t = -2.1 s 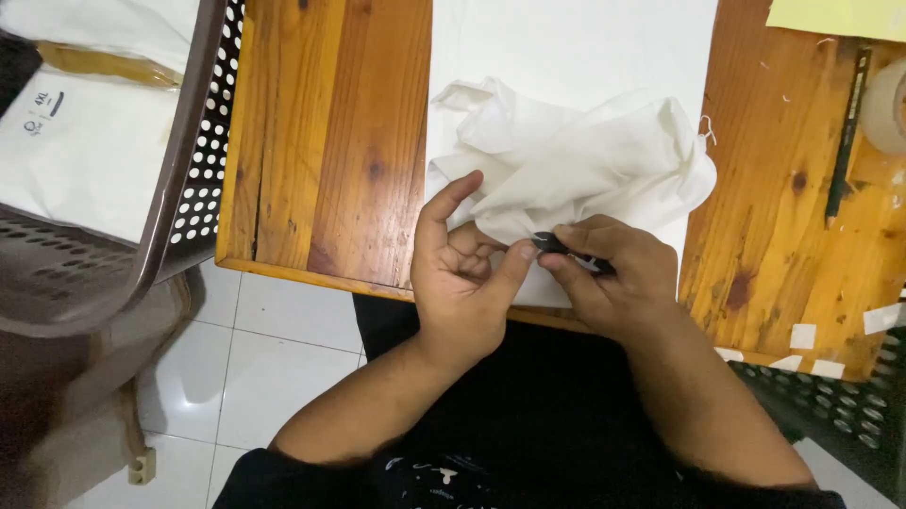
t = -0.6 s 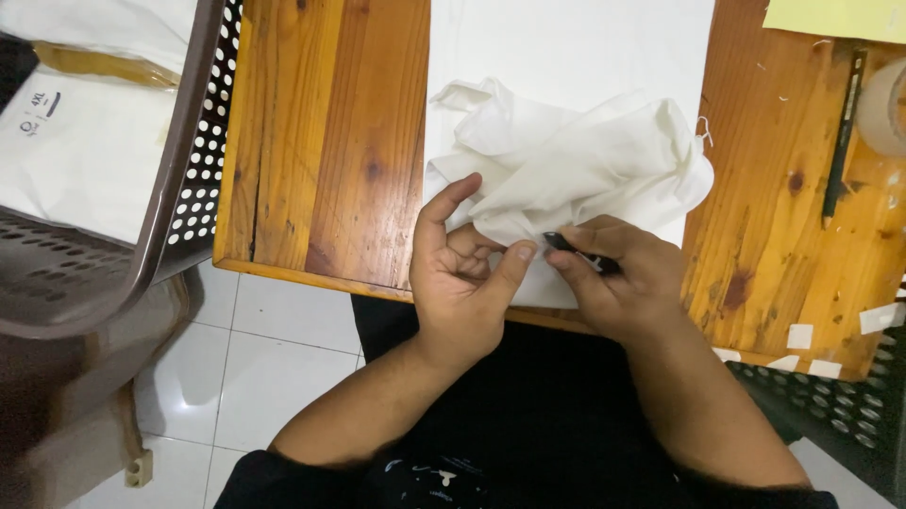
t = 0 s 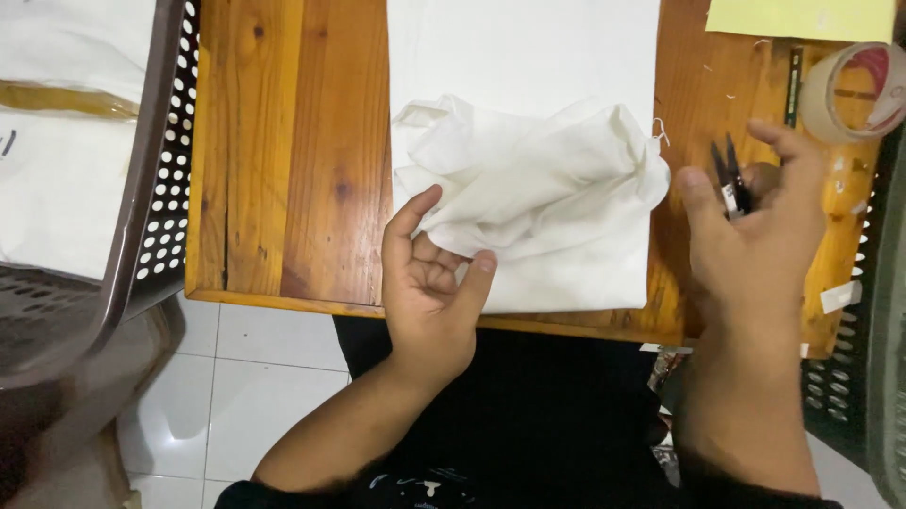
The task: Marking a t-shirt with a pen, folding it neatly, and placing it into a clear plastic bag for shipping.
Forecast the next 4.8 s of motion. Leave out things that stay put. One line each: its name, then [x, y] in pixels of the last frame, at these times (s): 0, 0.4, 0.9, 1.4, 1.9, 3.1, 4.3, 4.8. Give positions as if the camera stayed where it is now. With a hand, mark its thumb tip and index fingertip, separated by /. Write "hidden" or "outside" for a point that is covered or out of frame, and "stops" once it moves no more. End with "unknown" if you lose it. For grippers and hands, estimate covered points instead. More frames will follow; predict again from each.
white t-shirt: [524, 158] [538, 161] [541, 171] [535, 164] [536, 169] [535, 163] [538, 168] [536, 171]
black thread snips: [732, 181] [705, 175] [575, 270] [533, 236] [734, 204] [555, 245] [583, 241] [569, 255]
left hand: [487, 257]/[438, 197] [472, 262]/[457, 224] [447, 236]/[447, 226] [452, 233]/[457, 237] [475, 251]/[459, 215] [481, 236]/[485, 233] [496, 254]/[481, 219] [485, 253]/[461, 216]
right hand: [691, 173]/[748, 127] [699, 176]/[692, 131] [557, 269]/[546, 233] [517, 240]/[507, 209] [740, 181]/[678, 208] [532, 237]/[514, 234] [569, 246]/[576, 203] [558, 255]/[564, 217]

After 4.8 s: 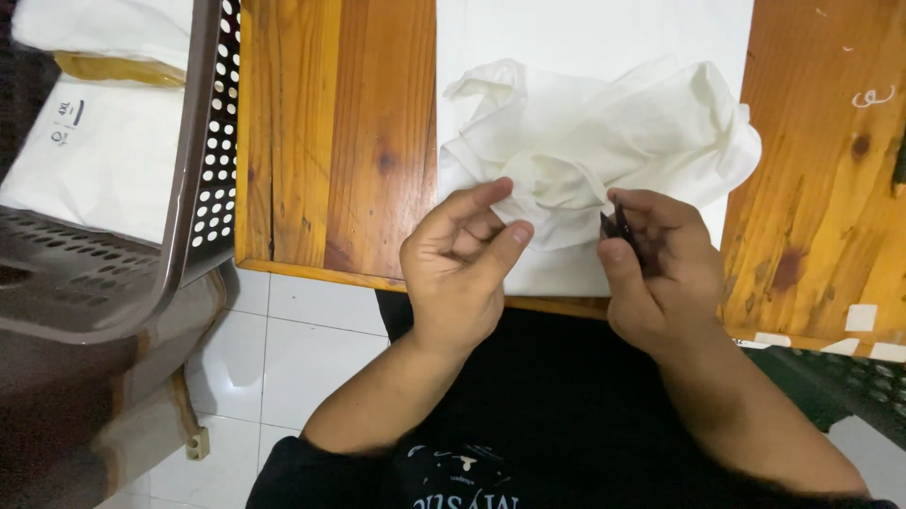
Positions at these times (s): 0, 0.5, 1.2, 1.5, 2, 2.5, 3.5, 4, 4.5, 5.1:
black thread snips: [623, 238] [603, 256] [594, 254] [594, 253] [589, 254] stops
left hand: [527, 232]/[503, 191] [526, 231]/[495, 176] [538, 227]/[497, 157] [540, 232]/[483, 144] [538, 230]/[489, 146] [539, 232]/[488, 151] [535, 234]/[498, 151] [536, 231]/[493, 153] [538, 237]/[484, 156] [542, 242]/[486, 159]
right hand: [610, 237]/[620, 195] [578, 248]/[598, 226] [568, 249]/[597, 230] [570, 256]/[598, 233] [567, 260]/[593, 234] [566, 258]/[590, 234] [560, 255]/[585, 234] [558, 259]/[585, 238] stops

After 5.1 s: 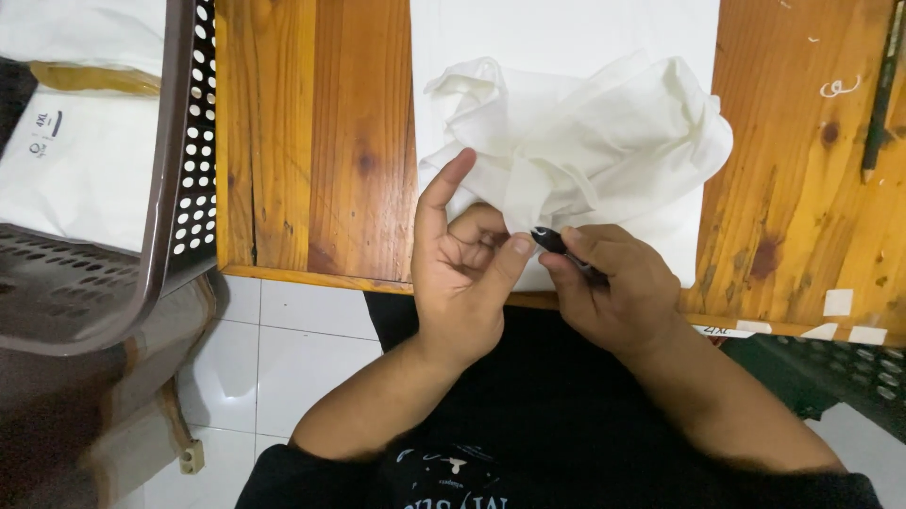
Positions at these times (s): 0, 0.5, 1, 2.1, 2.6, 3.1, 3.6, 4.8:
black thread snips: [569, 253] [569, 252] [570, 253] [605, 255] [612, 247] [618, 259] [569, 267] [573, 260]
left hand: [524, 238]/[467, 158] [526, 238]/[476, 163] [529, 241]/[476, 163] [525, 235]/[498, 188] [505, 242]/[514, 216] [513, 232]/[509, 206] [521, 246]/[494, 179] [531, 251]/[500, 189]
right hand: [550, 259]/[571, 234] [550, 261]/[573, 235] [552, 260]/[574, 235] [582, 268]/[607, 216] [553, 230]/[567, 199] [575, 262]/[605, 210] [547, 280]/[551, 241] [557, 267]/[560, 237]

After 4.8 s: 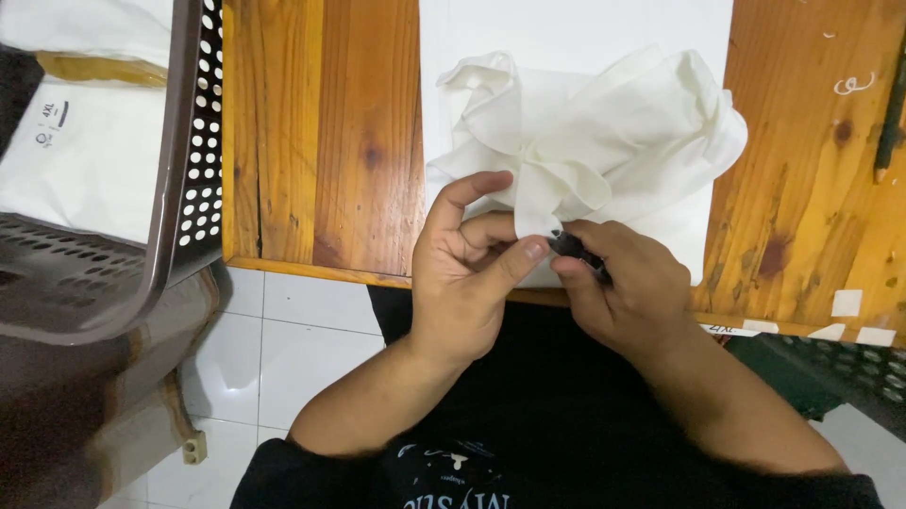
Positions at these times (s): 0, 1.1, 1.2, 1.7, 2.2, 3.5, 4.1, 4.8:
black thread snips: [580, 254] [663, 237] [804, 233] [610, 243] [601, 231] [672, 218] [644, 220] [671, 231]
left hand: [539, 244]/[508, 181] [522, 239]/[498, 193] [518, 242]/[497, 197] [489, 238]/[487, 208] [497, 237]/[501, 231] [502, 216]/[529, 167] [485, 211]/[507, 161] [493, 198]/[513, 167]
right hand: [564, 261]/[567, 231] [628, 232]/[645, 200] [806, 229]/[769, 198] [566, 222]/[582, 218] [572, 217]/[592, 225] [626, 204]/[631, 184] [598, 205]/[604, 201] [634, 210]/[632, 199]

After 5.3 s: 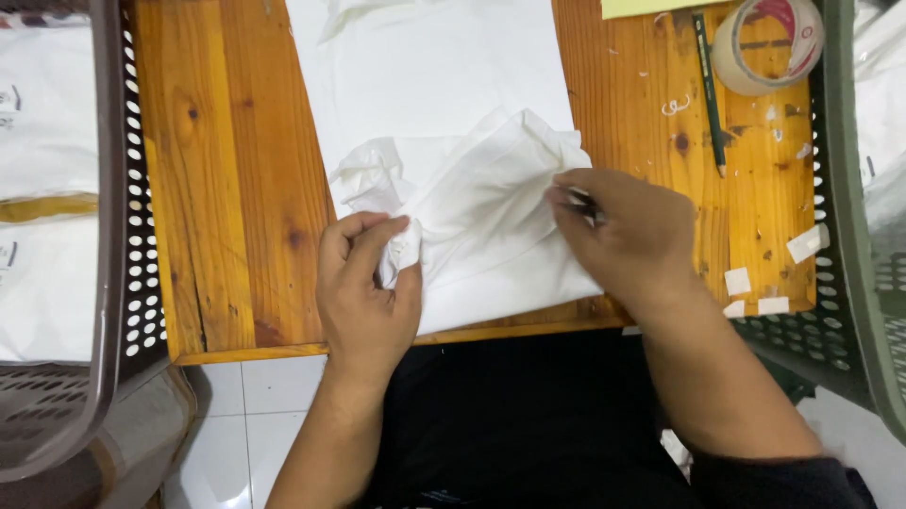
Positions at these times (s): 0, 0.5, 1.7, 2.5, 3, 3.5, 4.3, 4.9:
white t-shirt: [450, 158] [448, 133] [443, 124] [447, 138] [448, 153] [451, 150] [449, 156] [454, 159]
black thread snips: [582, 205] [663, 175] hidden [685, 190] stops
left hand: [400, 253]/[404, 224] [399, 252]/[402, 222] [417, 295]/[386, 245] [393, 303]/[409, 285] [361, 278]/[367, 258] [466, 307]/[433, 270] [408, 221]/[372, 186] [396, 206]/[429, 140]
right hand: [552, 207]/[559, 182] [619, 158]/[623, 157] [588, 175]/[608, 123] [579, 237]/[555, 188] [602, 210]/[586, 180] [582, 224]/[583, 186] [577, 237]/[579, 187] [616, 187]/[601, 171]

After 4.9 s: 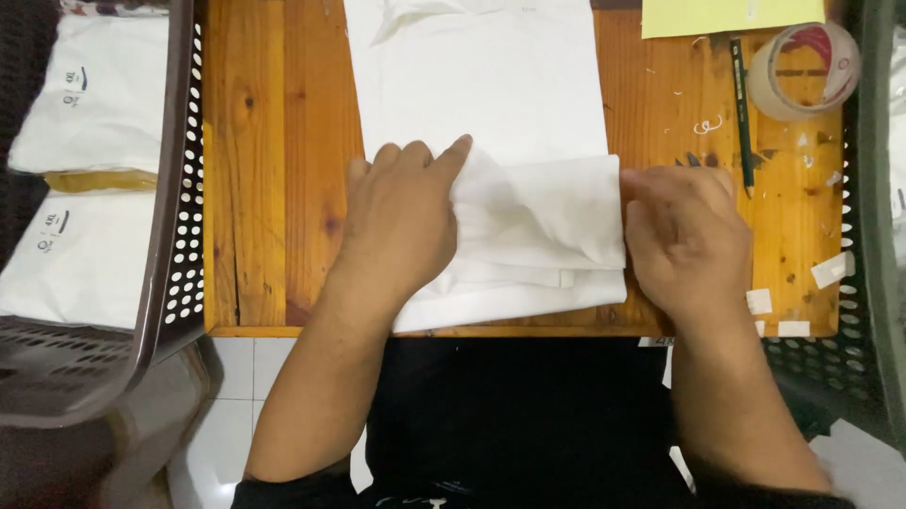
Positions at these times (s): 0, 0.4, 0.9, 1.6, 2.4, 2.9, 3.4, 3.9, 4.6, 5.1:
white t-shirt: [488, 158] [488, 157] [476, 147] [475, 147] [477, 144] [481, 143] [482, 149] [486, 162] [489, 173] [484, 180]
left hand: [429, 199]/[465, 140] [443, 203]/[457, 171] [453, 269]/[470, 255] [449, 270]/[477, 263] [450, 273]/[475, 258] [449, 273]/[476, 263] [449, 273]/[476, 263] [458, 271]/[446, 260] [439, 286]/[452, 290] [422, 292]/[410, 255]
right hand: [642, 195]/[629, 178] [629, 209]/[616, 181] [557, 108]/[537, 95] [490, 220]/[483, 130] [552, 198]/[566, 127] [469, 209]/[448, 153] [606, 148]/[687, 91] [595, 284]/[594, 217] [535, 325]/[563, 226] [489, 314]/[493, 224]

